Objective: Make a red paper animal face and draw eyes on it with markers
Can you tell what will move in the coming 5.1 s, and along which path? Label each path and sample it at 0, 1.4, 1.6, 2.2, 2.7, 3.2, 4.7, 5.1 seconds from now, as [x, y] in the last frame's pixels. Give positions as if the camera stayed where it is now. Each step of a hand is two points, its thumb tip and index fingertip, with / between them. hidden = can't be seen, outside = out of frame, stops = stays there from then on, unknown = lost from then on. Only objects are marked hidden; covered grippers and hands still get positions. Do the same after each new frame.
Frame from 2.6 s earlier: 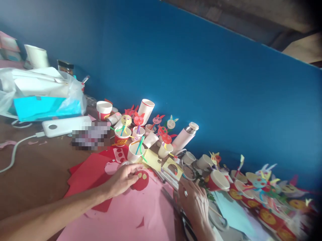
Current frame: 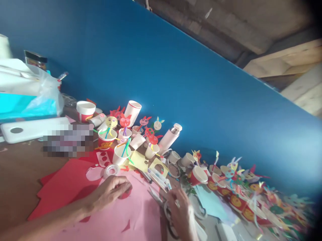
black-handled scissors: [164, 206] [169, 212] stops
right hand: [170, 191]/[167, 195] [181, 188]/[176, 189] [146, 184]/[142, 186] [132, 194]/[127, 190] [136, 187]/[130, 186] [134, 192]/[128, 190] [124, 192]/[124, 185] [131, 185]/[125, 183]

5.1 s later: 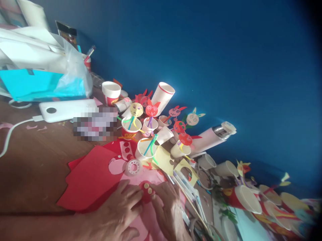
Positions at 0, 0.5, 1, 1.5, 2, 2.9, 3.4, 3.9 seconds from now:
left hand: [139, 234]/[144, 205] [140, 235]/[144, 207] [139, 233]/[145, 206] [134, 225]/[143, 202] [135, 227]/[147, 205] [135, 207]/[132, 216] [132, 219]/[145, 201] [132, 215]/[146, 207]
right hand: [152, 195]/[146, 187] [148, 199]/[145, 186] [170, 200]/[161, 193] [151, 200]/[149, 191] [157, 199]/[152, 198] [153, 206]/[151, 214] [160, 202]/[155, 212] [217, 204]/[209, 204]

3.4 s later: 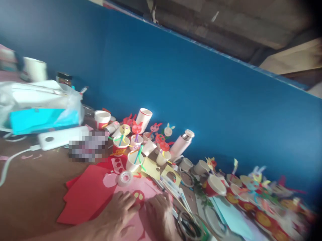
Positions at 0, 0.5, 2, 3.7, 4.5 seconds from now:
black-handled scissors: [184, 224] [184, 224] [170, 209] [155, 214] [143, 214]
left hand: [128, 226]/[139, 205] [128, 219]/[140, 209] [134, 236]/[137, 211] [138, 218]/[141, 217] [142, 233]/outside
right hand: [151, 199]/[148, 210] [191, 187]/[187, 190] [174, 212]/[174, 214] [155, 195]/[152, 208] [146, 204]/[141, 197]

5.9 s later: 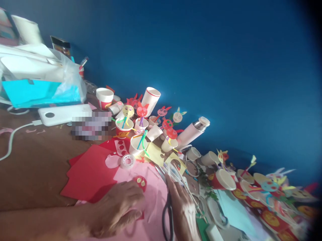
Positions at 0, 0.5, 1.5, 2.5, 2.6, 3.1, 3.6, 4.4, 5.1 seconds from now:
black-handled scissors: [168, 202] [164, 206] [155, 209] [159, 209] [157, 208] [158, 208] [156, 209] stops
left hand: [137, 212]/[142, 208] [138, 222]/[144, 204] stops
right hand: [171, 191]/[165, 175] [164, 200]/[162, 189] [163, 205]/[153, 188] [163, 203]/[159, 190] [162, 203]/[158, 191] [166, 205]/[159, 190] [164, 204]/[158, 191] [166, 203]/[158, 190] [162, 201]/[156, 190]

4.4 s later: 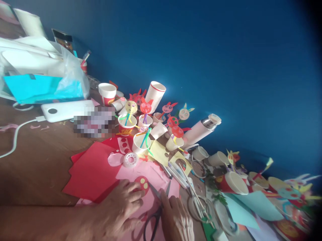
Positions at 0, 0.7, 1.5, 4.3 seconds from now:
round red paper face with yellow eyes: [142, 185] [142, 185] [143, 185] [141, 165]
black-handled scissors: [160, 208] [158, 209] [160, 209] [162, 173]
left hand: [140, 223]/[142, 209] [141, 222]/[142, 211] [143, 224]/[141, 213] [143, 157]/[148, 161]
right hand: [170, 205]/[161, 190] [165, 202]/[159, 190] [168, 204]/[162, 191] [147, 168]/[148, 165]

